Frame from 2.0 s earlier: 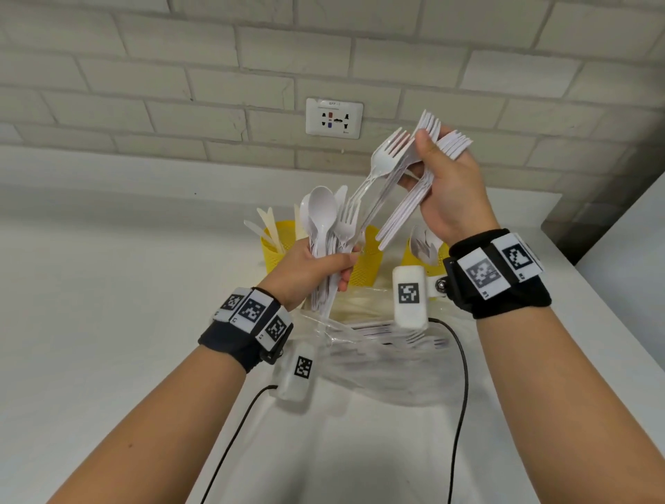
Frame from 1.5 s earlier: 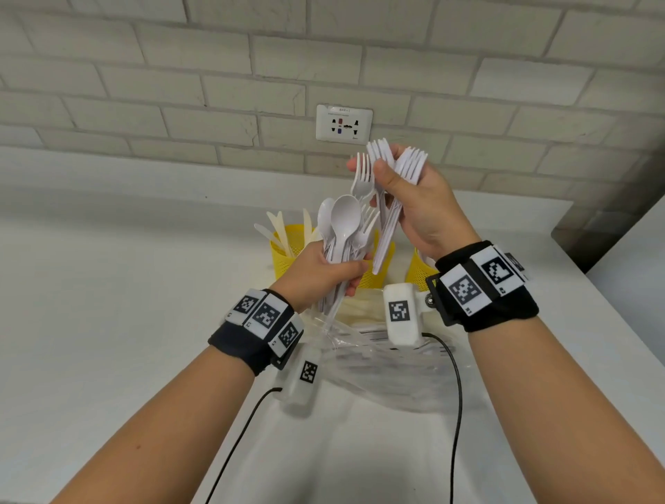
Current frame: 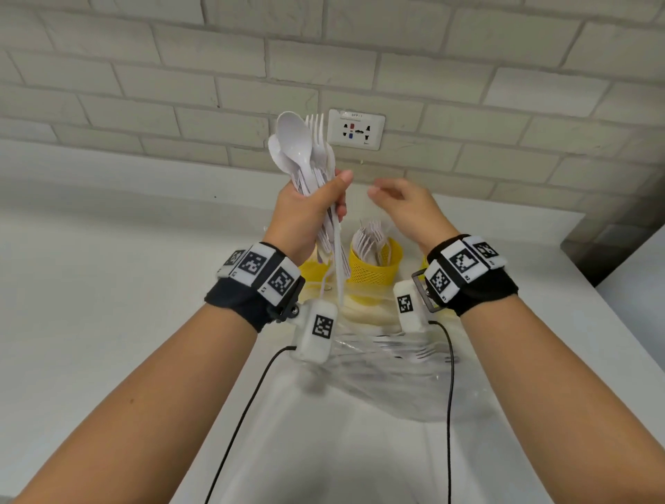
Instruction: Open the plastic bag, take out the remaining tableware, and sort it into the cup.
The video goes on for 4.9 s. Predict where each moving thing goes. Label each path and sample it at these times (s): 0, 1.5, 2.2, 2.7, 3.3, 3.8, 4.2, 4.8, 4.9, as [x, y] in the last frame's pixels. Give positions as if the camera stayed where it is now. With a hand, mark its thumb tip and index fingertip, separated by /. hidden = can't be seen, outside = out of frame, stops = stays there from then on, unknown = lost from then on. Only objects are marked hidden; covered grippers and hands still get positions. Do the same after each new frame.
bunch of mixed plastic cutlery: [315, 187] [354, 252] [361, 262] [365, 288] [365, 258] [376, 261] [370, 259] [375, 256] [377, 256]
pair of white plastic spoons: hidden [386, 219] [458, 188] [477, 234] [449, 262] hidden hidden hidden hidden
white plastic spoon: hidden hidden [351, 241] [359, 269] [357, 232] [387, 220] [506, 185] hidden hidden
left hand: [347, 176]/[345, 183] [386, 256]/[383, 252] [391, 269]/[390, 261] [393, 305]/[389, 296] [393, 260]/[390, 253] [410, 267]/[405, 258] [397, 264]/[392, 261] [401, 260]/[401, 254] [403, 258]/[402, 253]
right hand: [370, 186]/[377, 179] [370, 218]/[381, 233] [470, 147]/[461, 158] [479, 205]/[480, 210] [436, 232]/[460, 228] [375, 223]/[376, 209] [513, 163]/[526, 152] [408, 206]/[413, 216] [388, 212]/[404, 226]

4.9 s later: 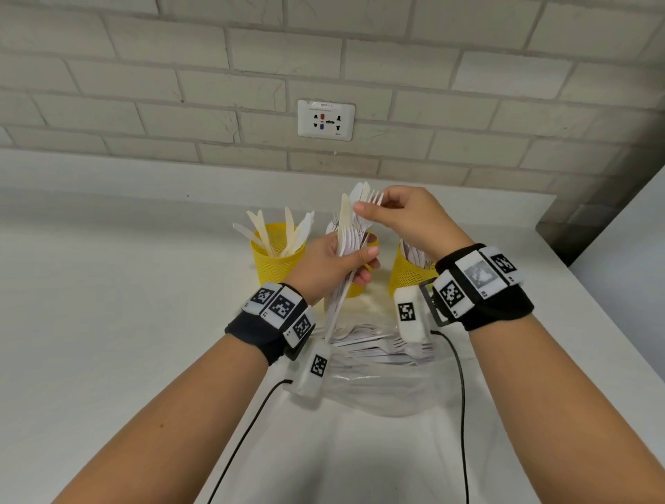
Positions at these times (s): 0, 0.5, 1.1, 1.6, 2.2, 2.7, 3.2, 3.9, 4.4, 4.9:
bunch of mixed plastic cutlery: [348, 247] [340, 243] [332, 236] [323, 223] [322, 221] [320, 222] [316, 215] [246, 139] [288, 218] [277, 230]
bunch of white plastic forks: [359, 220] [364, 206] [362, 218] [352, 227] [362, 210] [374, 208] [372, 185] [367, 217] [350, 237] hidden
left hand: [373, 248]/[373, 243] [370, 250]/[361, 242] [366, 243]/[360, 241] [328, 205]/[352, 231] [332, 212]/[341, 236] [331, 211]/[338, 233] [325, 203]/[333, 229] [251, 128]/[270, 145] [305, 202]/[295, 220] [361, 261]/[361, 263]
right hand: [355, 202]/[372, 216] [348, 192]/[360, 204] [349, 219]/[346, 215] [349, 203]/[337, 198] [351, 191]/[346, 176] [382, 177]/[367, 177] [367, 149]/[362, 152] [353, 204]/[352, 207] [352, 191]/[363, 179] [385, 273]/[386, 278]

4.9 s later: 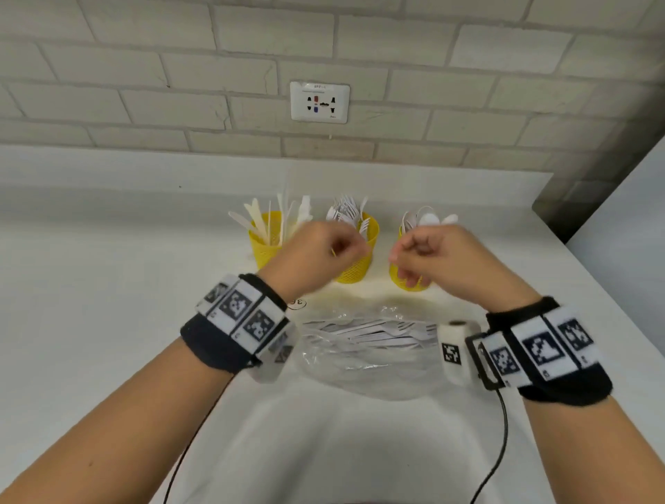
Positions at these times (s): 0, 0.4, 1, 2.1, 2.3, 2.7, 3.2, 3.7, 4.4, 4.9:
clear plastic bag: [374, 353] [384, 350] [393, 353] [393, 351] [394, 351] [395, 349] [395, 347] [394, 346] [397, 349] [402, 362]
bunch of mixed plastic cutlery: [369, 335] [384, 328] [402, 338] [401, 345] [403, 345] [407, 339] [408, 338] [408, 343] [409, 348] [406, 327]
left hand: [365, 246]/[365, 249] [345, 343]/[346, 312] [381, 366]/[379, 331] [380, 379]/[369, 321] [379, 374]/[377, 325] [379, 373]/[379, 328] [384, 370]/[381, 336] [384, 368]/[385, 337] [382, 364]/[381, 348] [387, 338]/[388, 326]
right hand: [390, 257]/[392, 262] [420, 335]/[412, 315] [421, 352]/[428, 334] [419, 366]/[401, 328] [414, 358]/[399, 335] [422, 354]/[414, 337] [417, 360]/[412, 335] [434, 360]/[422, 332] [431, 359]/[418, 322] [428, 357]/[425, 331]

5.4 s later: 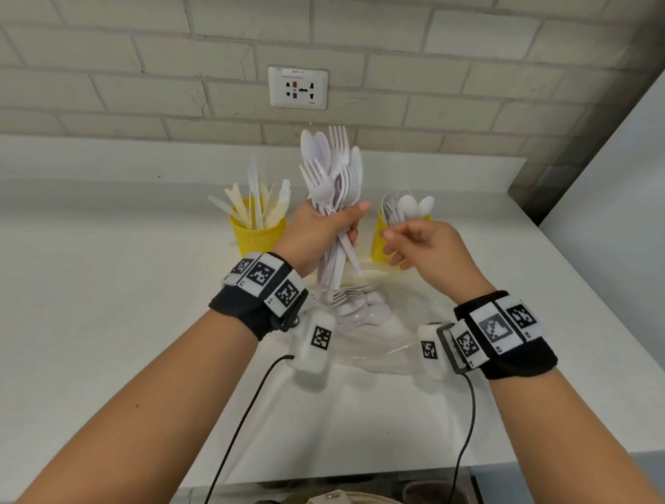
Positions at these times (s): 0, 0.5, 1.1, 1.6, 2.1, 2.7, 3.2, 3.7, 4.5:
bunch of mixed plastic cutlery: [332, 206] [317, 220] [302, 218] [287, 215] [305, 223] [310, 229] [301, 221] [312, 220] [311, 222]
few white plastic forks: hidden hidden [366, 187] [341, 195] hidden hidden hidden hidden hidden
white plastic spoon: hidden hidden hidden hidden [304, 178] [347, 142] [421, 193] hidden hidden
white plastic fork: hidden hidden hidden hidden hidden hidden [298, 180] [313, 181] [386, 135]
white plastic knife: hidden hidden [326, 200] [312, 201] hidden hidden [323, 203] [336, 202] hidden
left hand: [365, 207]/[357, 215] [352, 229]/[351, 218] [329, 214]/[329, 223] [316, 218]/[312, 226] [328, 229]/[318, 224] [332, 234]/[324, 232] [327, 221]/[317, 233] [344, 237]/[336, 231] [336, 233]/[321, 227]
right hand: [387, 234]/[381, 237] [332, 200]/[328, 196] [383, 151]/[373, 133] [344, 177]/[326, 173] [291, 173]/[305, 174] [367, 125]/[356, 120] [438, 171]/[432, 171] [380, 153]/[368, 152] [360, 123]/[363, 118]

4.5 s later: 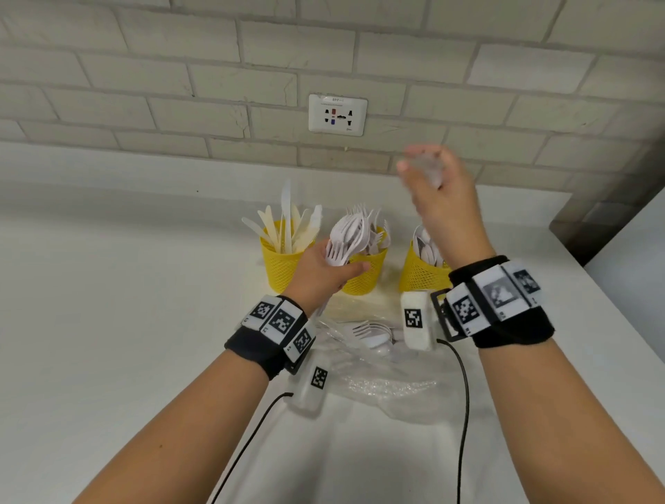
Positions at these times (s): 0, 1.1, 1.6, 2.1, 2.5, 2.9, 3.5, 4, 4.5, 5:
bunch of mixed plastic cutlery: [341, 251] [323, 243] [330, 246] [340, 251] [335, 256] [341, 254] [339, 244] [349, 240] [347, 231] hidden
white plastic fork: [426, 171] [381, 202] hidden hidden hidden hidden hidden hidden hidden hidden
white plastic spoon: hidden hidden [333, 220] [360, 209] [464, 195] [440, 241] hidden hidden hidden hidden
few white plastic forks: hidden hidden hidden hidden hidden hidden [342, 247] [359, 240] [364, 234] [410, 169]
white plastic knife: hidden [348, 224] [357, 225] [365, 235] [349, 238] [354, 231] [346, 218] [355, 211] [350, 203] [272, 172]
left hand: [366, 264]/[351, 257] [345, 237]/[339, 242] [352, 240]/[346, 244] [362, 247]/[356, 255] [354, 254]/[356, 258] [369, 252]/[359, 259] [364, 247]/[361, 242] [347, 229]/[365, 237] [349, 222]/[375, 226] [277, 182]/[280, 179]
right hand: [400, 158]/[403, 152] [378, 193]/[367, 185] [372, 182]/[369, 170] [369, 186]/[370, 181] [494, 163]/[489, 167] [436, 226]/[438, 211] [338, 229]/[337, 226] [354, 206]/[350, 201] [351, 208]/[350, 207] [411, 137]/[416, 132]

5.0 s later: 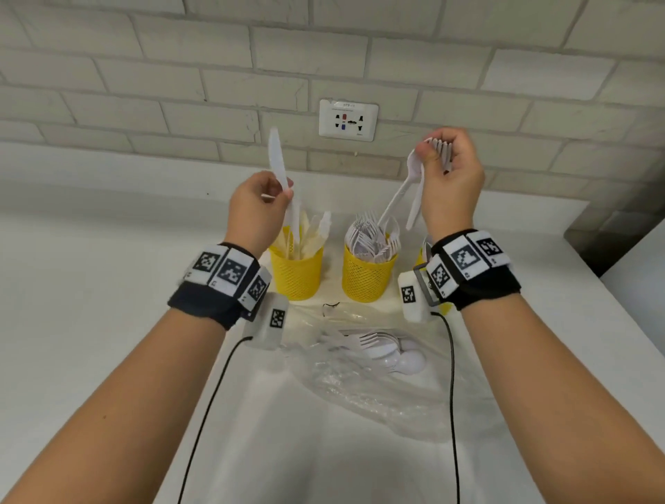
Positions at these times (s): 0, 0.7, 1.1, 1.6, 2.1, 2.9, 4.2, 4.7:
clear plastic bag: [379, 374] [379, 374] [379, 374] [379, 374] [385, 379] [392, 378] [385, 357] [367, 370]
few white plastic forks: [421, 179] [392, 205] [370, 239] hidden hidden hidden hidden hidden
white plastic knife: [282, 179] [299, 230] hidden hidden hidden hidden hidden hidden
bunch of plastic spoons and other cutlery: [379, 350] [379, 350] [379, 350] [379, 350] [379, 350] [382, 351] [354, 259] [333, 240]
left hand: [286, 189]/[289, 186] [297, 241]/[298, 241] [310, 222]/[322, 200] [357, 232]/[371, 231] [347, 348]/[344, 334] [365, 373]/[356, 323] [369, 275]/[363, 281] [355, 246]/[357, 247]
right hand: [423, 146]/[428, 141] [396, 178]/[393, 169] [385, 207]/[376, 205] [389, 219]/[380, 228] [425, 355]/[425, 357] [405, 371]/[406, 330] [410, 379]/[418, 339] [403, 309]/[394, 305]

